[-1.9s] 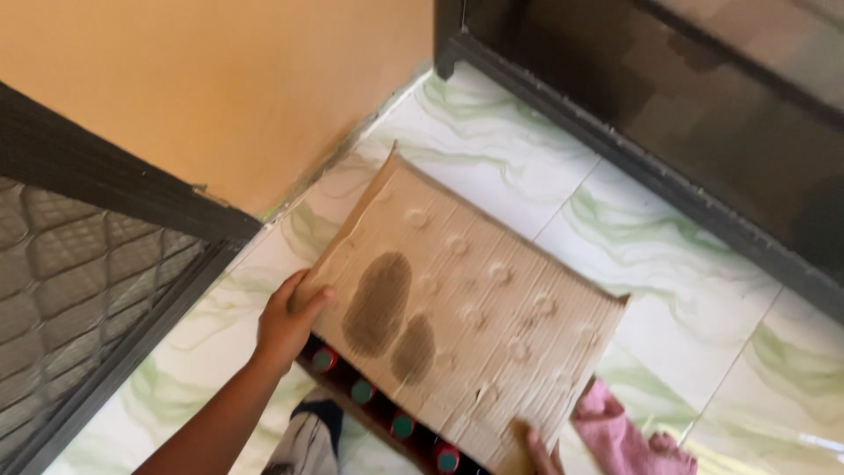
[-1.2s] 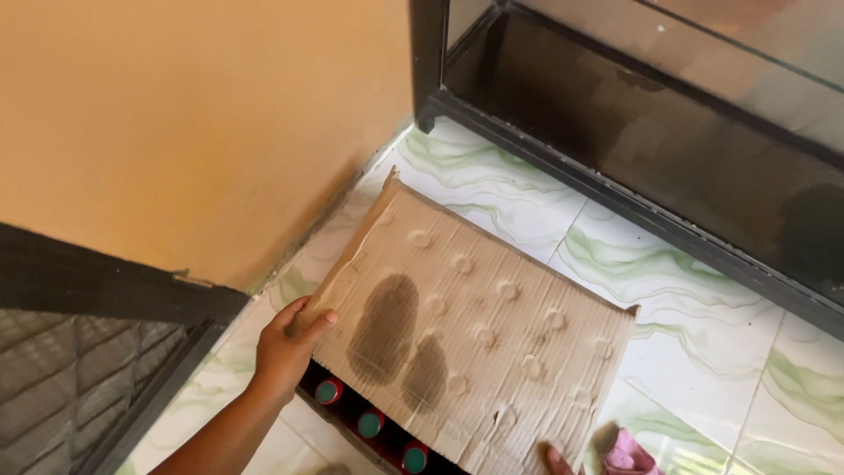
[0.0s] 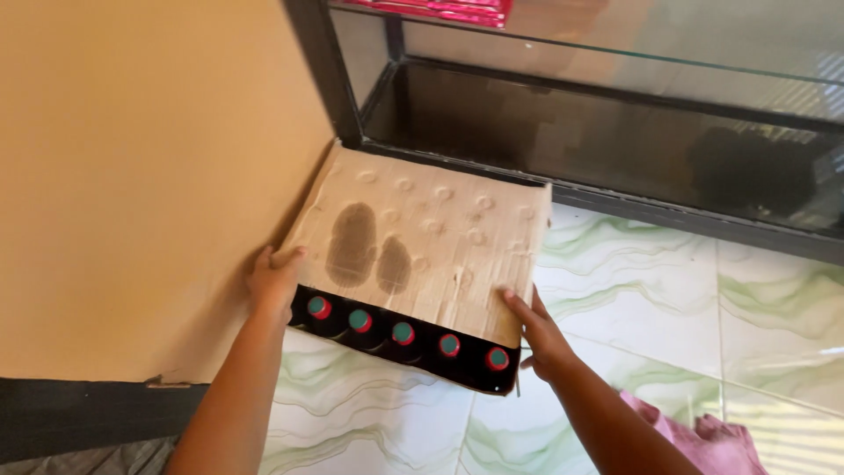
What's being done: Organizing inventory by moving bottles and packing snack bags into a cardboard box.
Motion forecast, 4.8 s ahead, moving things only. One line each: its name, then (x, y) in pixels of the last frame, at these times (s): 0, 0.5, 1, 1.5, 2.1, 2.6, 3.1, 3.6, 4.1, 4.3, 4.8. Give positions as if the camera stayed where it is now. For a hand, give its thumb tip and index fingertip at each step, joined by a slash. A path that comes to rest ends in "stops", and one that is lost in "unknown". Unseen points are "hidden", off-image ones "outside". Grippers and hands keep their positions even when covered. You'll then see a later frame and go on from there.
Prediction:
cardboard case of bottles: (415, 264) (396, 238) (433, 249) stops
pink cloth: (699, 442) (699, 442) (712, 434) (696, 395) hidden hidden (783, 425) stops
left hand: (304, 251)/(267, 244) (495, 296)/(495, 250) (601, 421)/(632, 385) (646, 375)/(653, 357) outside outside outside outside outside outside outside
right hand: (508, 291)/(527, 282) (531, 299)/(547, 272) (627, 431)/(647, 401) (686, 380)/(690, 360) outside outside outside outside outside outside outside

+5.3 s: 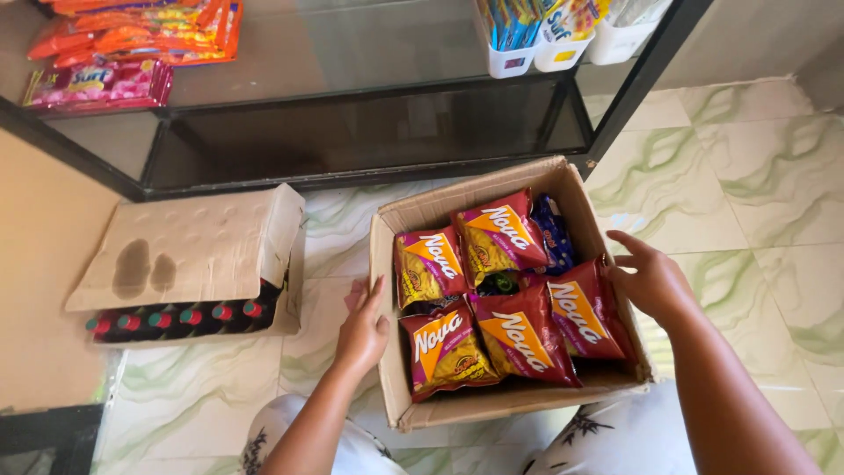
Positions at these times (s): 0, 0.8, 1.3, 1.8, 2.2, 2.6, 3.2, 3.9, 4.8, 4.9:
large open cardboard box: (508, 293) (426, 301) (434, 279) (518, 284) (424, 307) (395, 324) (388, 323) (433, 270) (502, 296) (497, 292)
left hand: (385, 316)/(378, 271) (436, 415)/(420, 375) (399, 424)/(367, 430) (343, 364)/(348, 350) (268, 348)/(290, 328) (236, 395)/(260, 363) (230, 438)/(258, 395) (192, 384)/(230, 331) (489, 375)/(430, 332) (517, 398)/(467, 354)
right hand: (604, 273)/(609, 234) (462, 306)/(480, 246) (549, 293)/(550, 293) (629, 312)/(624, 278) (455, 301)/(464, 249) (428, 276)/(450, 238) (393, 203)/(431, 186) (524, 142)/(540, 136) (794, 308)/(779, 297) (783, 303)/(788, 278)

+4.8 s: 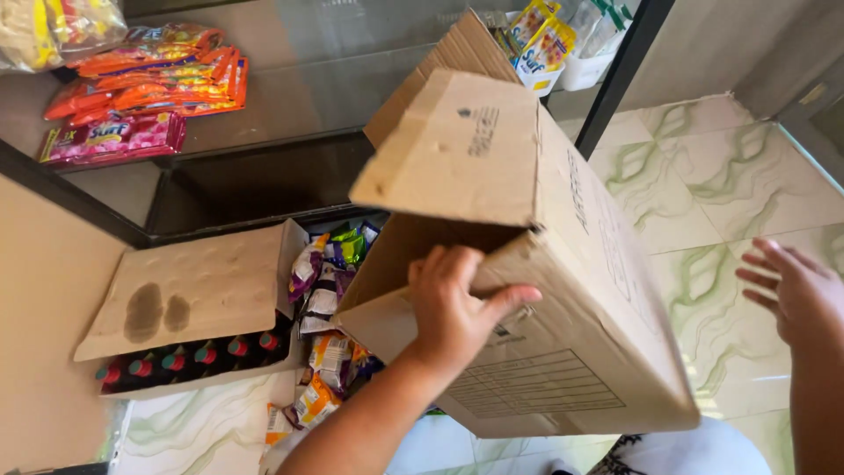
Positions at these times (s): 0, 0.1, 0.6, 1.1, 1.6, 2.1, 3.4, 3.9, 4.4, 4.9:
large open cardboard box: (521, 270) (516, 270) (536, 271) (556, 277) (573, 266) (618, 287) (558, 254) (565, 243) stops
yellow and blue snack bag: hidden hidden hidden hidden hidden (493, 362) (493, 362) (493, 362) (483, 371) (428, 331)
purple Pillows snack bag: hidden hidden (399, 396) (399, 396) (399, 396) (399, 396) (399, 396) (399, 396) (388, 399) (350, 395)
left hand: (542, 293)/(485, 269) (564, 317)/(515, 290) (607, 358)/(622, 330) (483, 354)/(474, 319) (542, 364)/(545, 359) (646, 349)/(651, 342) (496, 298)/(477, 289) (459, 387)/(449, 367) (407, 412)/(380, 373) (340, 394)/(320, 400)
right hand: (769, 243)/(756, 240) (759, 226)/(759, 211) (566, 316)/(577, 227) (793, 251)/(766, 241) (788, 267)/(782, 275) (812, 318)/(797, 305) (693, 244)/(704, 217) (523, 388)/(517, 383) (500, 382)/(509, 400) (466, 373)/(471, 376)

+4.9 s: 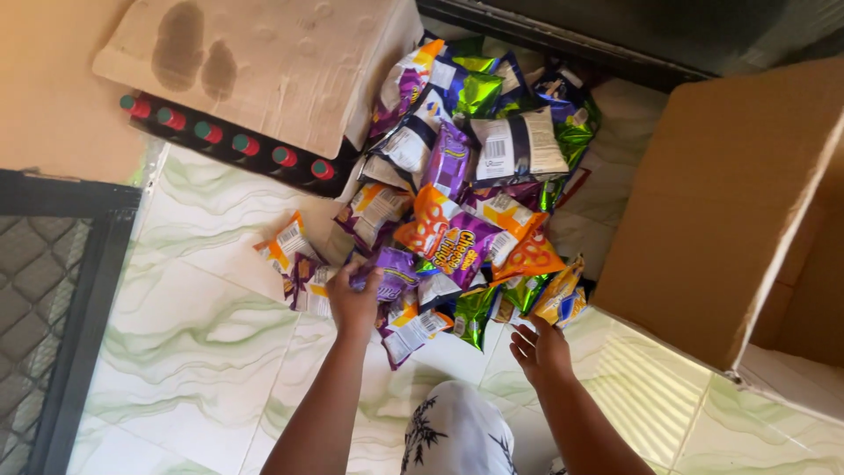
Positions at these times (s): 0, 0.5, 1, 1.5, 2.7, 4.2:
purple Pillows snack bag: (389, 273) (371, 270) (368, 277) (494, 320) stops
purple and orange cheese ring bag: (448, 240) (448, 240) (442, 230) (466, 261) (675, 444) (699, 185)
purple and orange cheese ring bag: (373, 212) (373, 212) (373, 212) (385, 191) (750, 366) (746, 198)
left hand: (379, 270)/(353, 262) (375, 292)/(357, 274) (370, 277)/(363, 264) (371, 198)/(361, 204) outside (717, 208)/(715, 159)
right hand: (534, 317)/(534, 319) (448, 315)/(467, 287) (450, 257)/(476, 224) (484, 271)/(502, 240) (748, 429)/(767, 366) (755, 203)/(756, 187)

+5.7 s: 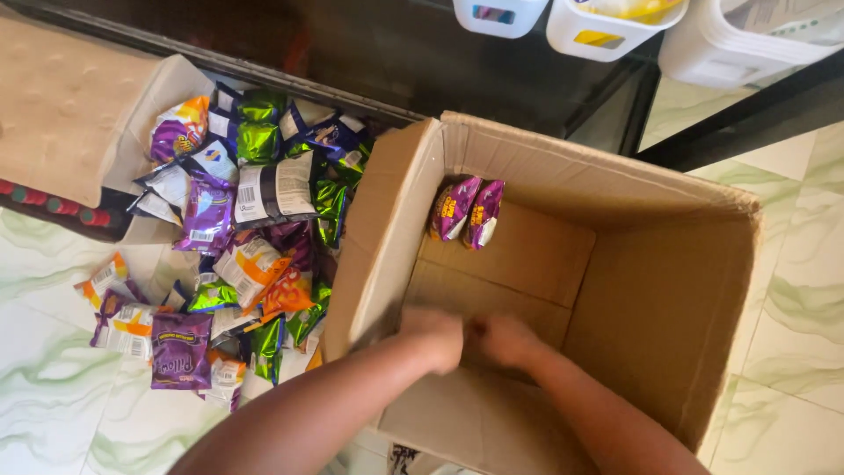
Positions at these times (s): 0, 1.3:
large open cardboard box: (547, 303) (547, 339)
left hand: (453, 346)/(445, 331) (355, 327)/(373, 325)
right hand: (474, 335)/(476, 332) outside/(393, 397)

